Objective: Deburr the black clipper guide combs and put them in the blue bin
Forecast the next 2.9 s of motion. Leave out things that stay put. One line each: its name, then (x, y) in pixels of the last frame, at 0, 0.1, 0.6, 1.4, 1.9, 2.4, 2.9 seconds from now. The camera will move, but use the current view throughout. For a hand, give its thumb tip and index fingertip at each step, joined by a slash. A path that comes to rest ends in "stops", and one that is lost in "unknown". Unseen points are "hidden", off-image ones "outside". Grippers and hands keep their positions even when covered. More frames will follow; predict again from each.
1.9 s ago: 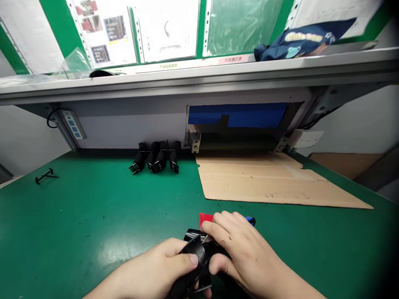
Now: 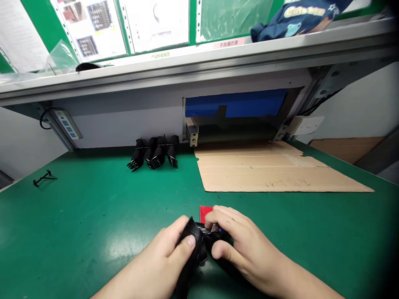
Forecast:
blue deburring knife: (221, 231) (223, 231) (229, 228) (227, 240) (223, 230) (237, 219) (233, 232)
right hand: (210, 247)/(209, 235) (211, 238)/(208, 235) (212, 221)/(221, 238) (212, 239)/(217, 249) (210, 237)/(212, 231) (199, 237)/(210, 228) (201, 242)/(214, 246)

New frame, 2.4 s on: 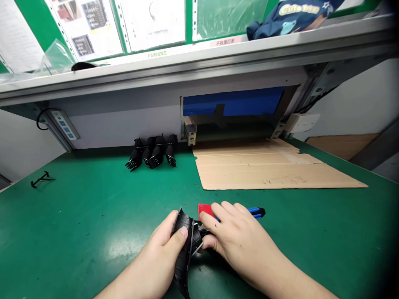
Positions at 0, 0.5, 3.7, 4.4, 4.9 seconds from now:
blue deburring knife: (234, 217) (230, 229) hidden hidden (349, 274)
right hand: (197, 235)/(208, 226) (199, 239)/(213, 243) unknown

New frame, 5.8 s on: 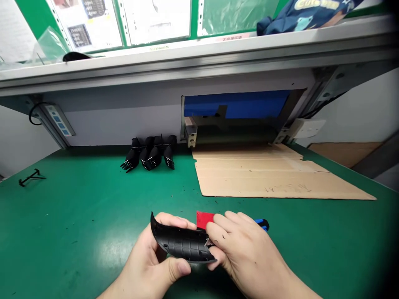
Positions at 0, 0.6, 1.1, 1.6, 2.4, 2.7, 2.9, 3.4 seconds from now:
blue deburring knife: (240, 232) (225, 247) (236, 230) (220, 233) (240, 234) (223, 236) (221, 237) (237, 257)
curved black guide comb: (182, 243) (181, 242) (163, 217) (167, 236) (162, 241) (175, 261) (176, 264) (173, 259)
curved black guide comb: hidden hidden (206, 260) (174, 215) (183, 238) (183, 237) (184, 237) (182, 227)
left hand: (189, 259)/(184, 227) (188, 261)/(181, 225) (179, 220)/(177, 219) (167, 215)/(172, 202) (179, 248)/(179, 219) (179, 245)/(178, 217) (179, 245)/(179, 219) (179, 235)/(180, 210)
right hand: (204, 243)/(219, 249) (220, 268)/(213, 258) (224, 232)/(210, 237) (207, 256)/(200, 223) (205, 258)/(216, 248) (226, 265)/(213, 247) (222, 261)/(208, 246) (211, 246)/(208, 246)

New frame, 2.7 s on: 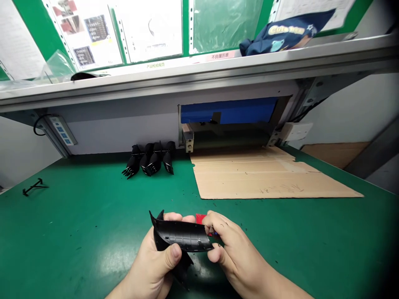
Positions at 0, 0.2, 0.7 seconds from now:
blue deburring knife: (217, 233) (215, 234) (229, 250)
curved black guide comb: (182, 235) (182, 236) (180, 227)
left hand: (178, 241)/(177, 218) (178, 241)/(178, 220) (178, 233)/(179, 212)
right hand: (218, 255)/(209, 245) (215, 253)/(205, 244) (207, 242)/(204, 243)

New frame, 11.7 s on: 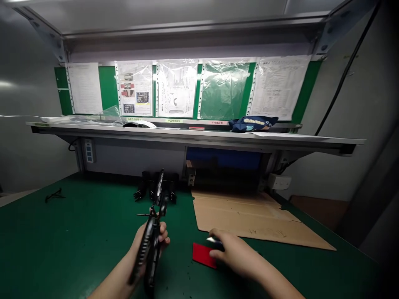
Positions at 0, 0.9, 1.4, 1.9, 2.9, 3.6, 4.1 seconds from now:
blue deburring knife: (219, 243) (235, 246) stops
red sanding pad: (204, 255) (189, 243) (189, 241) (185, 245) (195, 234) (196, 238) (196, 238)
black sprue with attached guide combs: (153, 228) (169, 251) (167, 250) (167, 254) (173, 260) (175, 261) (191, 281)
left hand: (159, 213)/(165, 221) (174, 244)/(171, 280) (174, 243)/(170, 273) (174, 244)/(169, 280) (179, 247)/(189, 256) (179, 244)/(181, 257) (191, 276)/(176, 289)
right hand: (215, 256)/(210, 241) (189, 257)/(183, 239) (192, 256)/(184, 241) (189, 260)/(180, 248) (198, 244)/(188, 239) (206, 242)/(201, 240) (187, 286)/(193, 281)

